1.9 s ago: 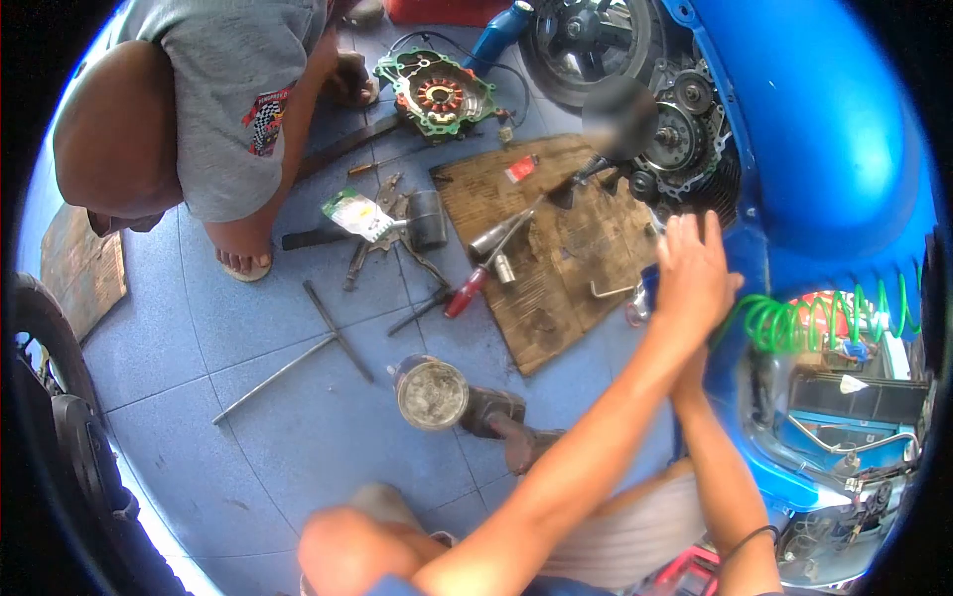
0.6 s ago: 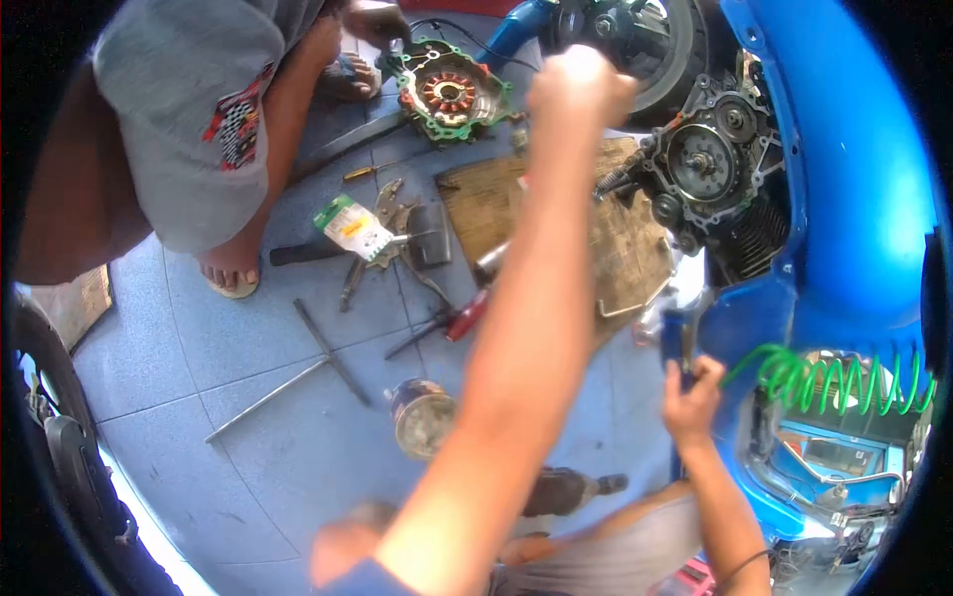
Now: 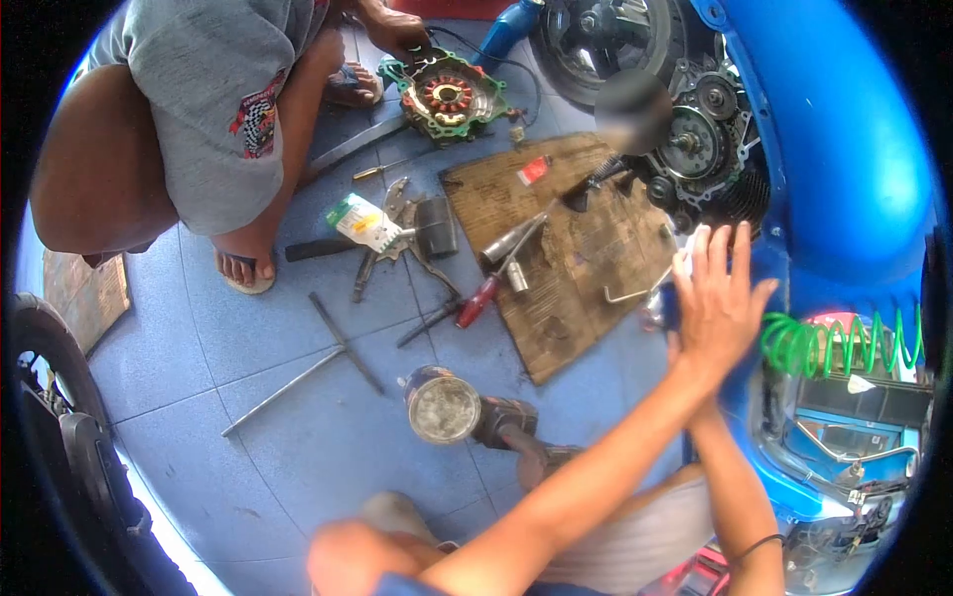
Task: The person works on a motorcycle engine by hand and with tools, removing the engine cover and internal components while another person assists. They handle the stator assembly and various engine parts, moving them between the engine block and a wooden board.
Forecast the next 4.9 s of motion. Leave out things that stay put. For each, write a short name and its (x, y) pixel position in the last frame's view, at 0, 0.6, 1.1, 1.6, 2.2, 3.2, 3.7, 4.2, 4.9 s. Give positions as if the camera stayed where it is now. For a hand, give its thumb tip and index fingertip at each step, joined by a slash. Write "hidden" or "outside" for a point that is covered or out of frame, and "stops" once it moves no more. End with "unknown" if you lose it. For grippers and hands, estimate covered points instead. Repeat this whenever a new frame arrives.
round metal flywheel rotor: (689, 146) (689, 146) (689, 146) (689, 146) (695, 148) (709, 138) stops
left hand: (770, 281)/(738, 223) (757, 278)/(738, 231) (752, 277)/(737, 235) (749, 277)/(733, 237) (708, 88)/(674, 73) (723, 101)/(677, 78) (720, 98)/(670, 65) (731, 102)/(677, 68) (723, 105)/(684, 62)
right hand: (662, 348)/(682, 317) (669, 338)/(693, 311) (663, 345)/(693, 313) (662, 336)/(686, 313) (669, 334)/(698, 333) stops

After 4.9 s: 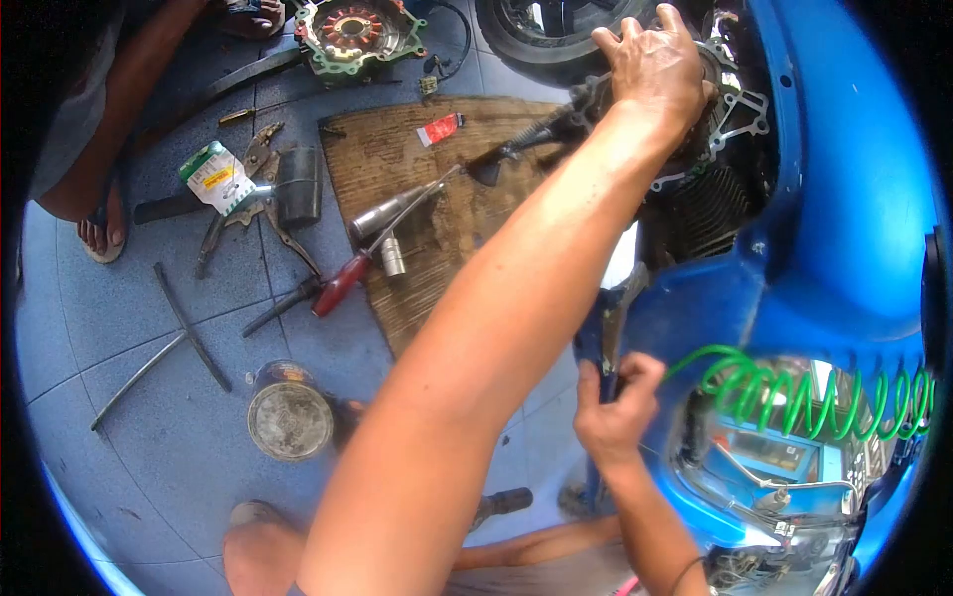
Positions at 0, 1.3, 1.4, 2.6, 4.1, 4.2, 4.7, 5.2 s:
round metal flywheel rotor: (675, 113) (646, 115) stops
left hand: (707, 79)/(667, 16) (666, 258)/(642, 220) (665, 258)/(639, 220) (659, 259)/(640, 232) stops
right hand: (582, 363)/(624, 364) (568, 368)/(611, 340) (566, 369)/(606, 340) (582, 365)/(602, 344) stops

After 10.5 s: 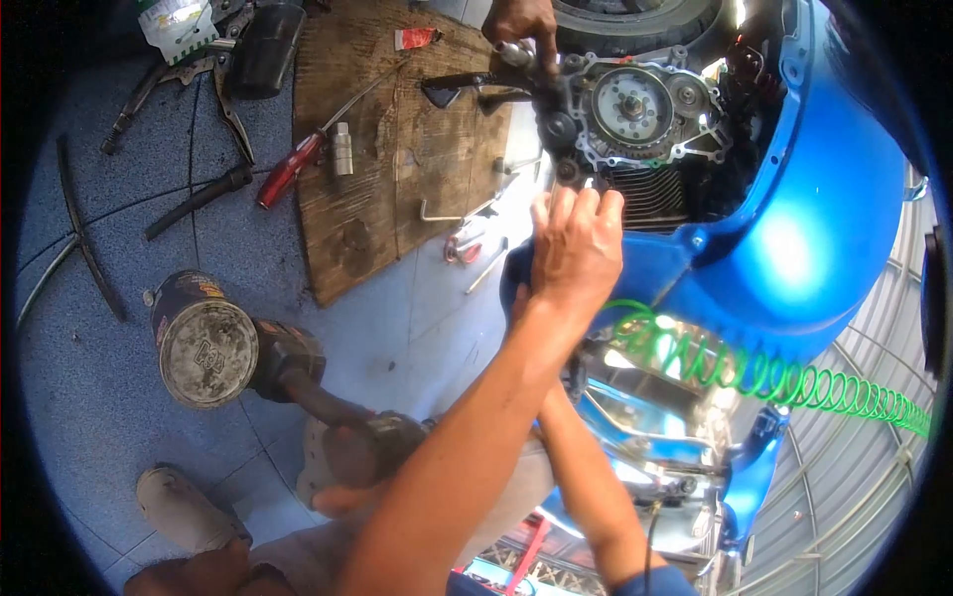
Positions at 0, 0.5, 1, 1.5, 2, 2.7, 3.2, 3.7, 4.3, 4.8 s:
right hand: (516, 299)/(525, 292) (518, 306)/(526, 300) (523, 302)/(534, 290) (523, 301)/(531, 292) (516, 300)/(541, 289) (524, 297)/(550, 286) (513, 303)/(533, 285) (518, 306)/(535, 287) (515, 305)/(532, 286) (507, 305)/(526, 287)

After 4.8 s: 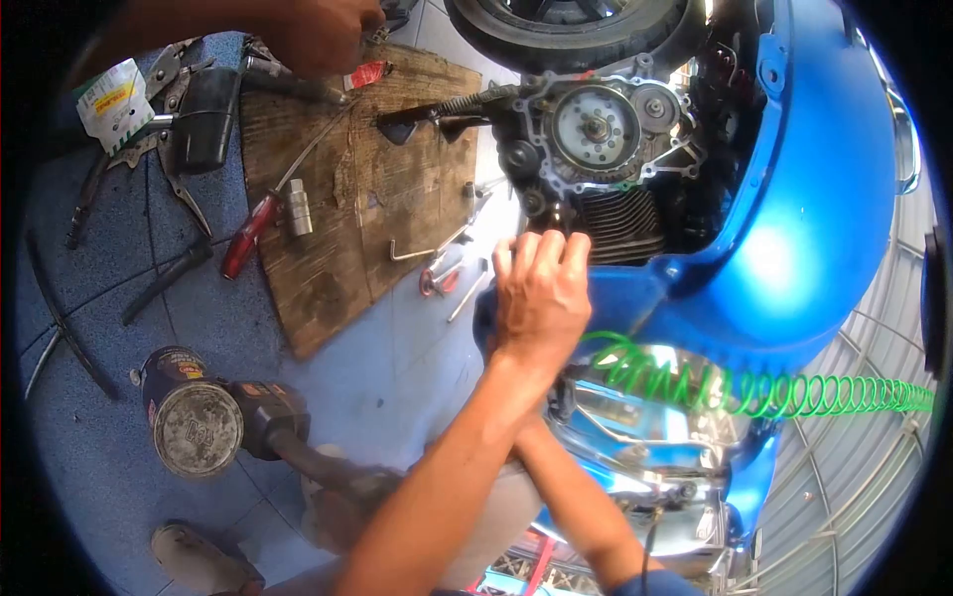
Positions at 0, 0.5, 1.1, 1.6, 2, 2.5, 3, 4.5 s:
left hand: (581, 262)/(581, 248) (664, 170)/(658, 146) (689, 161)/(698, 144) (697, 183)/(702, 144) (690, 171)/(698, 142) (677, 199)/(658, 186) (662, 314)/(646, 251) (650, 155)/(670, 128)
right hand: (482, 347)/(499, 327) (481, 354)/(496, 328) (468, 344)/(475, 318) (472, 369)/(475, 346) (477, 359)/(480, 335) (482, 346)/(507, 321) (500, 332)/(526, 329) (474, 347)/(511, 332)

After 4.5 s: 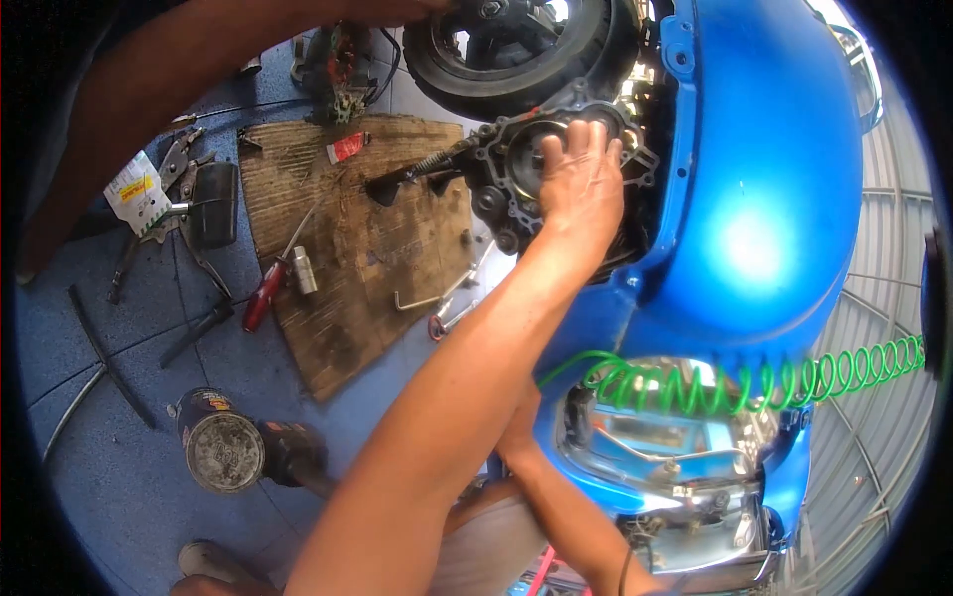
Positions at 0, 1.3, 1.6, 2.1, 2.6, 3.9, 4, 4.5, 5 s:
round metal flywheel rotor: (542, 159) (545, 157) (544, 158) (544, 158) (548, 160) (603, 192) stops
left hand: (597, 174)/(613, 143) (590, 184)/(612, 151) (593, 184)/(617, 149) (591, 182)/(617, 151) (589, 198)/(606, 166) (595, 280)/(599, 252) stops
right hand: (463, 377)/(497, 361) (465, 374)/(500, 365) (465, 373)/(500, 366) (470, 371)/(500, 364) (472, 371)/(500, 362) (479, 367)/(492, 366) stops

